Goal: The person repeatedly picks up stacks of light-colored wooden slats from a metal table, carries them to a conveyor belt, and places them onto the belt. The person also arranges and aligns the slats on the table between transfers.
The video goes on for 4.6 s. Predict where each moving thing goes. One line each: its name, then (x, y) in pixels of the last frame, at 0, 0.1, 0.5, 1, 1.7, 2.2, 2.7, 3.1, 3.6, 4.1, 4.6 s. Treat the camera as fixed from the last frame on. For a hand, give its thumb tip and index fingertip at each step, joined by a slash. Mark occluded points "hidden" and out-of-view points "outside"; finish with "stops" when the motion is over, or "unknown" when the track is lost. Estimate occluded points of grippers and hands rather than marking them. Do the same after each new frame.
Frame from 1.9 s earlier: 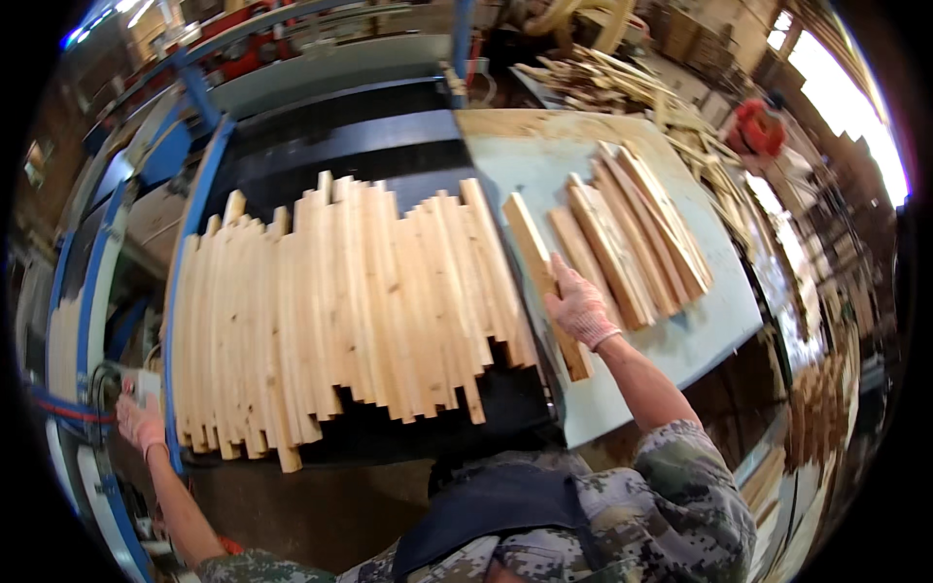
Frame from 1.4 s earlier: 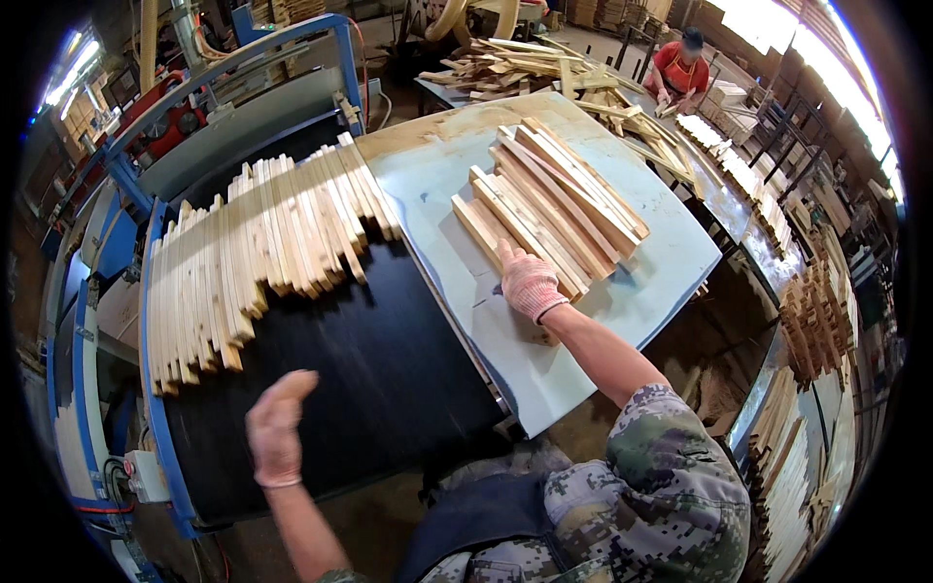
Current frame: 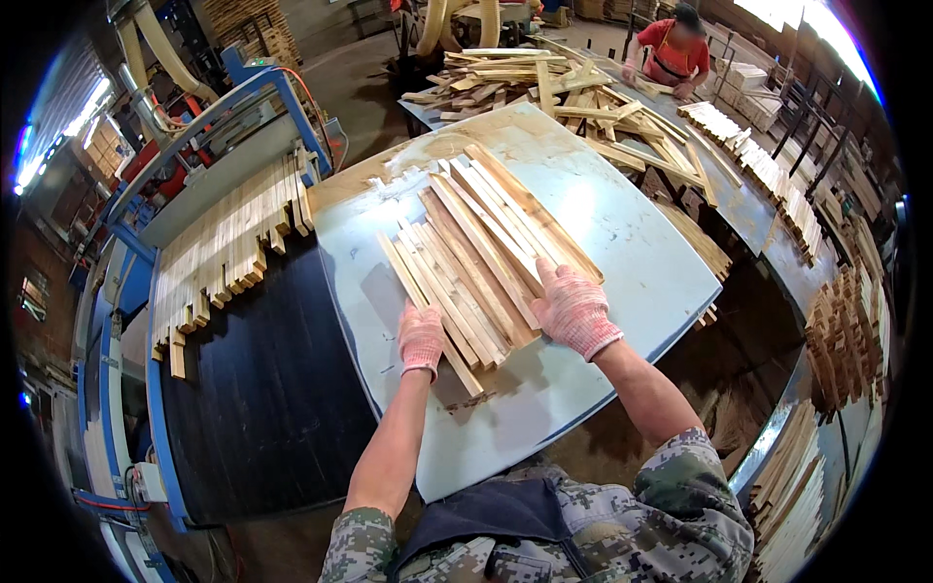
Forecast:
batch of pale wooden slats: (481, 262) (490, 261) (481, 258) (486, 257) (492, 264) (470, 272) (469, 267) (462, 276) (452, 280) (465, 281) (468, 277)
small bunch of wooden slats: hidden hidden (467, 256) (479, 251) (377, 330) (402, 295) hidden hidden hidden hidden hidden
single wooden slat: hidden hidden hidden hidden hidden (502, 222) (433, 261) (385, 327) hidden hidden hidden
brownish wooden slat: (536, 211) (536, 211) (536, 211) (536, 211) (536, 211) (536, 211) (536, 211) (536, 211) (522, 200) (568, 195) (552, 221)
left hand: (433, 305)/(419, 296) (442, 303)/(418, 299) (497, 279)/(451, 270) (510, 267)/(462, 247) (386, 354)/(352, 333) (443, 318)/(394, 299) (390, 309)/(381, 306) (399, 327)/(376, 310) (405, 331)/(371, 319) stops
right hand: (541, 303)/(548, 265) (549, 305)/(554, 268) (547, 310)/(549, 270) (549, 302)/(548, 264) (445, 404)/(443, 363) (520, 262)/(542, 206) (451, 301)/(463, 248) (411, 360)/(402, 319) (539, 240)/(551, 224) (574, 208)/(580, 201) (552, 202)/(557, 212)

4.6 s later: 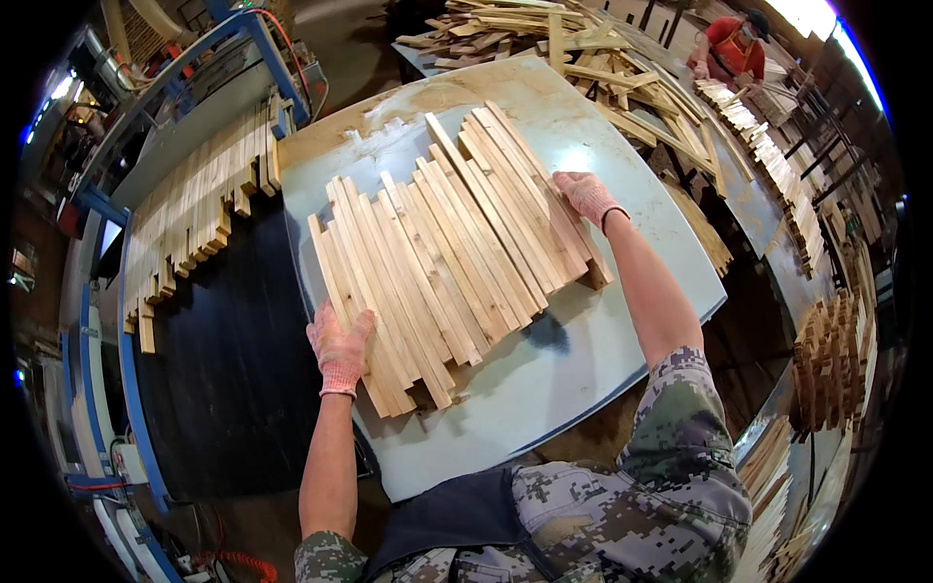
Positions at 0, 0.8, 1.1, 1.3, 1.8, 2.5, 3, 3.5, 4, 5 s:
batch of pale wooden slats: (449, 255) (437, 261) (438, 260) (438, 262) (436, 264) (445, 249) (447, 249) (344, 312) (174, 391) (178, 361)
brownish wooden slat: (554, 197) (535, 188) hidden hidden hidden hidden hidden hidden hidden hidden
left hand: (370, 317)/(339, 299) (375, 314)/(345, 297) (372, 308)/(345, 301) (370, 304)/(345, 298) (378, 307)/(344, 298) (386, 300)/(348, 296) (385, 303)/(335, 283) (292, 349)/(266, 333) (171, 396)/(154, 393) (220, 371)/(237, 355)
right hand: (555, 173)/(559, 183) (535, 178)/(557, 192) (534, 177)/(556, 190) (537, 178)/(558, 189) (534, 175)/(556, 188) (542, 172)/(563, 186) (549, 177)/(563, 195) (450, 256)/(470, 258) (221, 376)/(234, 368) (340, 494)/(337, 476)

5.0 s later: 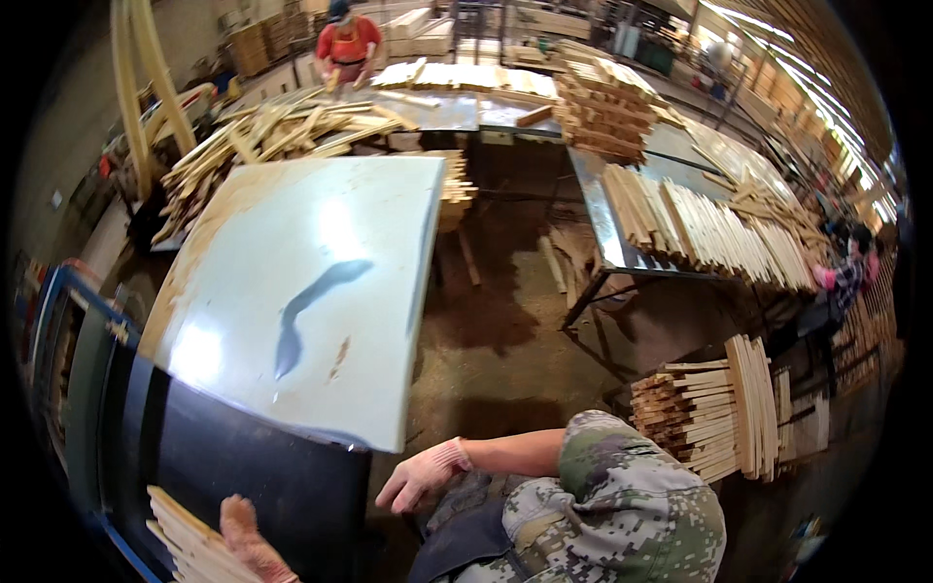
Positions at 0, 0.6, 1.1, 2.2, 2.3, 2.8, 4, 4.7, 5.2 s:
bundle of tan wooden slats: (630, 207) (630, 207) (630, 207) (635, 209) (636, 208) (629, 213) (644, 220) (647, 216) (713, 268)
left hand: (224, 521)/(226, 500) (454, 405)/(455, 412) (468, 362)/(470, 374) (649, 240)/(620, 229) (648, 241)/(620, 230) (636, 238)/(627, 243) (650, 256)/(632, 251) (608, 233)/(604, 239) (611, 243)/(609, 248)
right hand: (395, 514)/(387, 515) (583, 371)/(580, 371) (603, 381)/(603, 397) (661, 245)/(670, 235) (660, 244)/(670, 235) (647, 250)/(649, 244) (662, 244)/(662, 250) (646, 223)/(662, 220) (695, 285)/(723, 293)

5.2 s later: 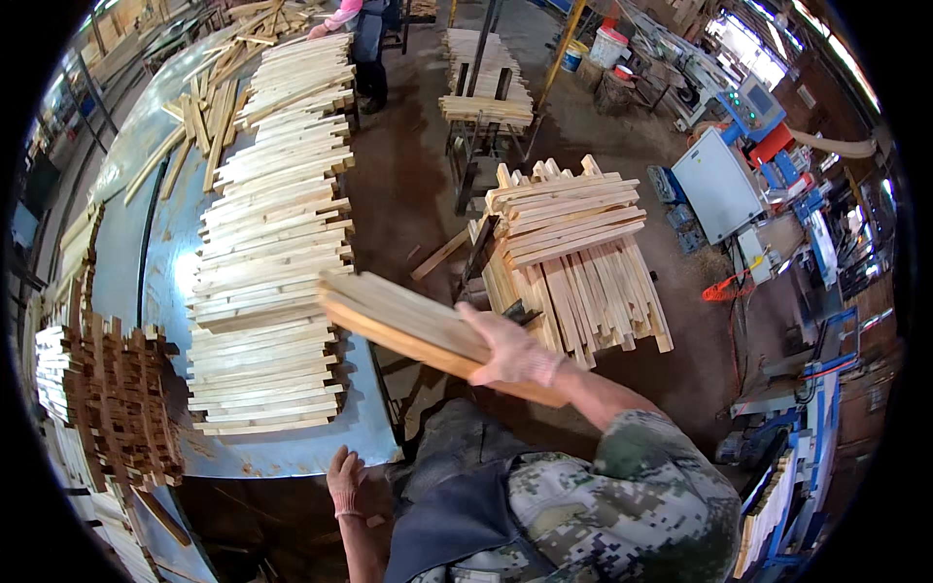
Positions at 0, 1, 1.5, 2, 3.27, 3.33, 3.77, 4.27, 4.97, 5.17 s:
bundle of tan wooden slats: (437, 335) (581, 276) (578, 273) (576, 262) hidden hidden hidden hidden hidden hidden
large stack of wooden slats: (270, 313) (270, 313) (270, 313) (270, 313) (265, 307) (260, 318) (262, 386) (285, 366) (282, 396) (297, 404)
left hand: (354, 455)/(348, 445) (464, 395)/(457, 387) (448, 402)/(439, 395) (416, 429)/(408, 424) (291, 297)/(281, 332) (285, 308)/(280, 340) (276, 407)/(264, 427) (324, 452)/(313, 454) (275, 458)/(262, 465) (287, 463)/(273, 467)
right hand: (477, 379)/(467, 303) (598, 282)/(586, 246) (562, 273)/(559, 280) (560, 270)/(557, 277) (271, 265)/(283, 248) (265, 277)/(278, 261) (266, 360)/(264, 339) (355, 288)/(358, 265) (277, 329)/(269, 310) (305, 339)/(298, 319)

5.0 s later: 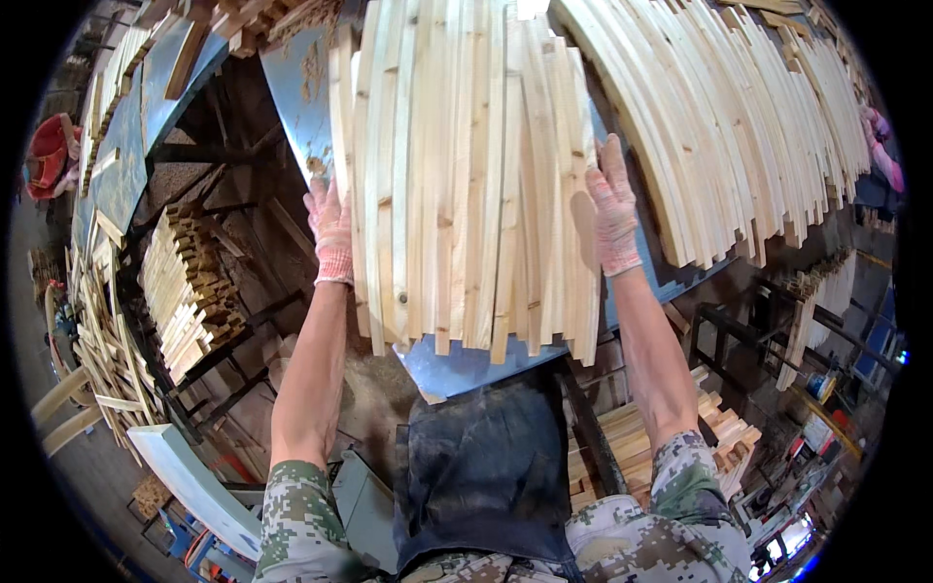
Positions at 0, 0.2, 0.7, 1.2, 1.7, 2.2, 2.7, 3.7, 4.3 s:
large stack of wooden slats: (466, 182) (464, 216) (469, 330) (421, 369) (258, 484) (269, 536) (251, 529) outside outside
left hand: (357, 189)/(338, 165) (357, 216)/(342, 188) (379, 351)/(390, 337) (342, 415)/(356, 386) (268, 549)/(268, 524) (286, 579)/(291, 562) (276, 569)/(281, 567) outside outside
right hand: (589, 174)/(608, 142) (585, 234)/(606, 202) (550, 375)/(551, 356) (523, 396)/(520, 352) (277, 479)/(264, 441) (234, 530)/(228, 516) (214, 527)/(201, 502) outside/(271, 582) outside

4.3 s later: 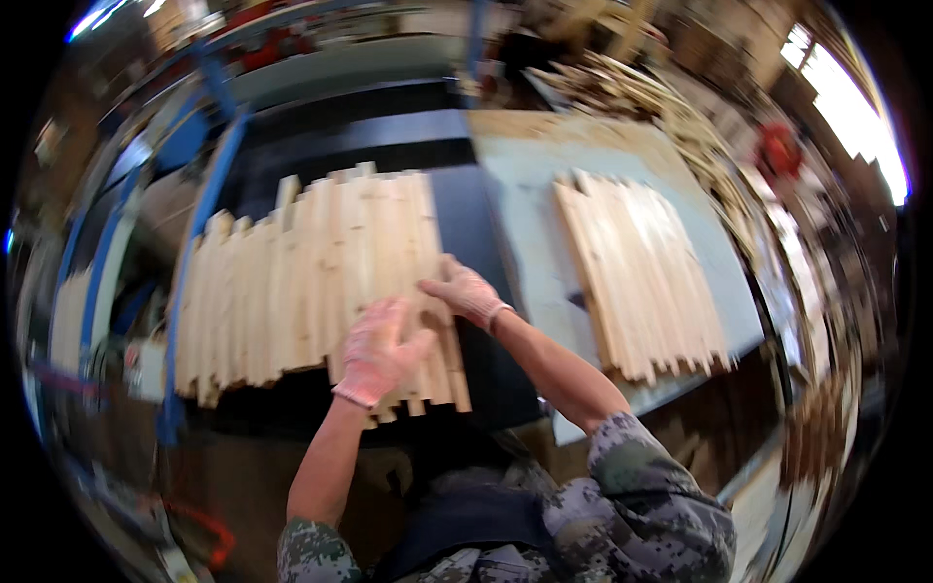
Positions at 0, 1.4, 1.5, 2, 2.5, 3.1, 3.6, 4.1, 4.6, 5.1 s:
flat layer of wooden slats: (620, 277) (546, 270) (513, 270) (494, 268) (479, 267) stops
narrow bunch of wooden slats: hidden hidden hidden (545, 264) (602, 274) (608, 271) (608, 271) (608, 271) (608, 279) (605, 287)
single wooden slat: hidden hidden hidden hidden hidden (512, 254) (524, 258) (556, 260) (592, 281) hidden
bunch of pale wooden slats: (685, 277) (685, 277) (685, 277) (685, 277) (685, 277) (685, 277) (685, 277) (685, 277) (685, 277) (659, 277)
left hand: (428, 335)/(404, 300) (549, 366)/(515, 335) (526, 383)/(500, 361) (489, 398)/(468, 373) (383, 391)/(381, 375) (171, 371)/(139, 374) (152, 385)/(120, 375) (149, 371)/(119, 361) (455, 346)/(447, 314) (573, 332)/(541, 301)
right hand: (422, 287)/(444, 268) (581, 273)/(595, 279) (551, 274)/(565, 276) (503, 253)/(533, 214) (574, 257)/(592, 224) (515, 257)/(517, 250) (516, 258)/(523, 244) (561, 265)/(570, 232) (615, 286)/(638, 255) (680, 273)/(685, 282)

